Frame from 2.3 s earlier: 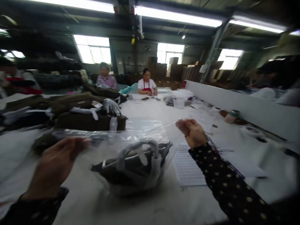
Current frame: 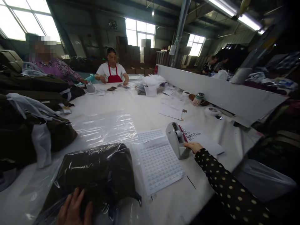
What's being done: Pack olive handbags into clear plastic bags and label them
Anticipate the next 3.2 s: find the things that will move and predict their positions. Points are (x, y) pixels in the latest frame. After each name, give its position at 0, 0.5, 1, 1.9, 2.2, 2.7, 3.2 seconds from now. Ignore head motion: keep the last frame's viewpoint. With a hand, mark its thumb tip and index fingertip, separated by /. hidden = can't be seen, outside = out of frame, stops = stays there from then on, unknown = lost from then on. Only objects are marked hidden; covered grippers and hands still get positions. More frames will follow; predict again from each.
olive handbag in clear plastic bag: (94, 178) (95, 178) (96, 177) (90, 191) (91, 189) (93, 201) (99, 197)
left hand: (90, 203)/(82, 189) (90, 203)/(82, 189) (90, 204)/(82, 190) (82, 211)/(60, 204) outside outside outside/(78, 224)
right hand: (184, 141)/(185, 145) (191, 153)/(194, 156) (191, 156)/(196, 153) (90, 177)/(88, 159) (143, 212)/outside outside/(127, 216) outside

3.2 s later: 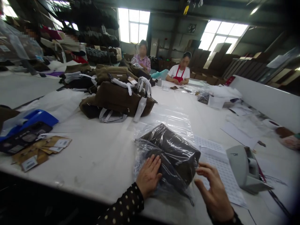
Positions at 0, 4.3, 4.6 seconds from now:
olive handbag with white-wrapped handles: (124, 100) (148, 144) (143, 174)
left hand: (160, 173)/(162, 161) (185, 126)/(175, 130) (141, 223)/(146, 199)

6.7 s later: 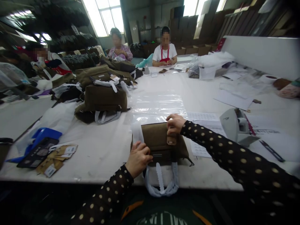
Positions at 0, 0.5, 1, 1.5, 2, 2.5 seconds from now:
olive handbag with white-wrapped handles: (159, 142) (159, 162) (156, 146) (158, 145) (159, 146) (156, 146)
brown cardboard hang tag: (172, 137) (176, 156) (169, 146) hidden hidden hidden
left hand: (153, 158)/(153, 159) (154, 179)/(155, 180) (156, 146)/(156, 133) (157, 153)/(159, 144) (155, 149)/(157, 149) (123, 171)/(130, 165)
right hand: (168, 134)/(167, 128) (169, 151)/(162, 138) (166, 139)/(162, 129) (162, 139)/(162, 128) stops

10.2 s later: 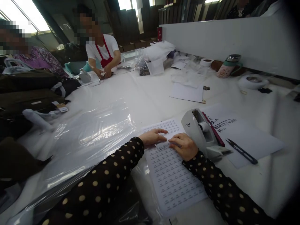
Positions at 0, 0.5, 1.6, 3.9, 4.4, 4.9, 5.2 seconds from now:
olive handbag with white-wrapped handles: (120, 203) (120, 203) (111, 204) outside outside outside (38, 221)
clear plastic bag: (124, 203) (124, 203) (131, 194) (110, 148) (87, 188) (46, 142) (107, 173)
small white label sticker: (168, 143) (168, 144) outside hidden hidden hidden hidden
left hand: (167, 141)/(168, 134) (167, 147)/(168, 138) outside unknown
right hand: (171, 143)/(169, 142) (173, 148)/(170, 146) outside/(22, 222) unknown

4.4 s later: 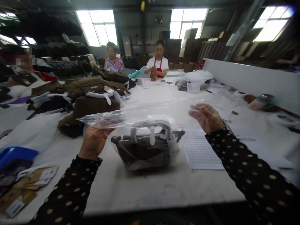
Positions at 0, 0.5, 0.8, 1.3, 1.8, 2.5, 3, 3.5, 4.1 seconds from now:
olive handbag with white-wrapped handles: (146, 150) (146, 116) (148, 129) (150, 141) (150, 141) (153, 142) (154, 139) stops
clear plastic bag: (148, 136) (148, 104) (151, 138) (153, 160) (153, 160) (157, 159) (155, 149) stops
left hand: (107, 120)/(109, 120) (98, 87)/(100, 91) (115, 145)/(117, 147) (117, 196)/(125, 192) (117, 188)/(123, 189) (151, 157)/(151, 150) (155, 157)/(155, 147) stops
right hand: (201, 106)/(198, 106) (212, 77)/(203, 87) (196, 142)/(192, 150) (166, 218)/(158, 187) (155, 209)/(156, 194) (149, 199)/(154, 213) (253, 141)/(244, 144) unknown

